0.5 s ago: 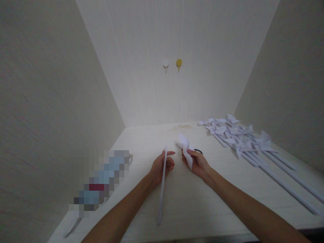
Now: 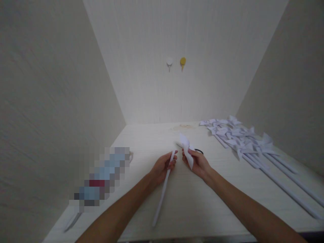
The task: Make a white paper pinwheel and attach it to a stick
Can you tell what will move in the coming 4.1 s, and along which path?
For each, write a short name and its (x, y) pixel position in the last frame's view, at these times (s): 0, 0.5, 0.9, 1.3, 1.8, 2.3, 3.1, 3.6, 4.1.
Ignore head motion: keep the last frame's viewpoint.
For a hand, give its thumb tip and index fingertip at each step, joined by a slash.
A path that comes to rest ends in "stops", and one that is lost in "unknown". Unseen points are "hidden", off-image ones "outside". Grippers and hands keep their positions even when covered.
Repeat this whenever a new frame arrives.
left hand: (174, 155)/(178, 152) (179, 158)/(181, 155) (179, 158)/(180, 154) (179, 158)/(180, 155) (179, 159)/(180, 155) (180, 159)/(181, 155) (178, 158)/(175, 156) (179, 159)/(175, 156) (180, 161)/(175, 157)
right hand: (186, 150)/(187, 147) (186, 151)/(186, 149) (186, 152)/(186, 149) (185, 153)/(185, 149) (184, 153)/(184, 148) (183, 154)/(183, 149) (183, 153)/(181, 151) stops

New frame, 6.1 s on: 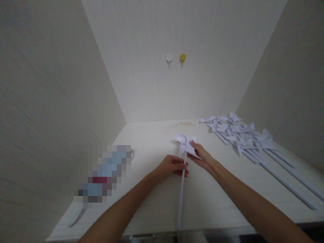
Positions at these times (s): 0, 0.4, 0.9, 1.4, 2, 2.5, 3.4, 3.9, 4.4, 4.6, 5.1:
white paper pinwheel head: (185, 145) (181, 141) (177, 138) (179, 139) (176, 134) (171, 131) (209, 124) (221, 141) (220, 142) stops
white rolled paper stick: (182, 188) (181, 180) (182, 178) (183, 181) (188, 173) (186, 164) (249, 158) (253, 170) (253, 173) stops
left hand: (187, 166)/(188, 166) (184, 160)/(183, 159) (183, 157)/(181, 156) (186, 161)/(184, 161) (188, 166)/(187, 164) (186, 160)/(184, 160) (183, 159)/(183, 157) (183, 158)/(183, 157) (182, 158)/(182, 155) (182, 158)/(182, 155) (189, 167)/(184, 173)
right hand: (190, 141)/(188, 145) (194, 138)/(188, 144) (181, 151)/(181, 153) (180, 152)/(183, 155) (180, 153)/(182, 154) (178, 153)/(180, 156) (226, 145)/(233, 151) (241, 159)/(244, 163) (238, 159)/(243, 162) (236, 157)/(241, 161) (198, 163)/(201, 169)

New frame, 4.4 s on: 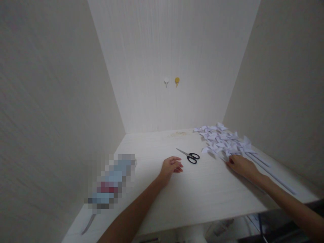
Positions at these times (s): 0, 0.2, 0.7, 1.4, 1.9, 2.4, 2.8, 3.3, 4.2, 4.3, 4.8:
black-handled scissors: (189, 156) (189, 156) (189, 156) (190, 155) (189, 156) (189, 156) (189, 156) (177, 135) (171, 136) stops
left hand: (181, 163)/(181, 161) (181, 163)/(181, 161) (188, 170)/(183, 177) (188, 168)/(184, 175) (187, 168)/(184, 174) (187, 167)/(184, 174) (187, 168)/(184, 174) (186, 167)/(184, 174) (186, 164)/(184, 171) stops
right hand: (227, 162)/(232, 165) (226, 161)/(230, 164) (195, 167)/(198, 172) (192, 160)/(194, 156) (191, 161)/(193, 155) (193, 161)/(194, 159) (196, 160)/(194, 158) (182, 138)/(180, 136) (174, 138)/(173, 137) stops

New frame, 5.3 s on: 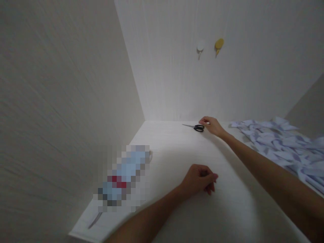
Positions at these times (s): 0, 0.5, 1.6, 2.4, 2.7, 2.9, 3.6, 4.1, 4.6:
left hand: (220, 175)/(215, 183) (220, 176)/(216, 184) (221, 179)/(215, 186) (129, 196)/(127, 179) (118, 207)/(110, 184) (121, 208)/(116, 185) (122, 202)/(115, 181) stops
right hand: (200, 122)/(201, 125) (216, 150)/(220, 166) (213, 157)/(216, 170) (213, 160)/(218, 173) stops

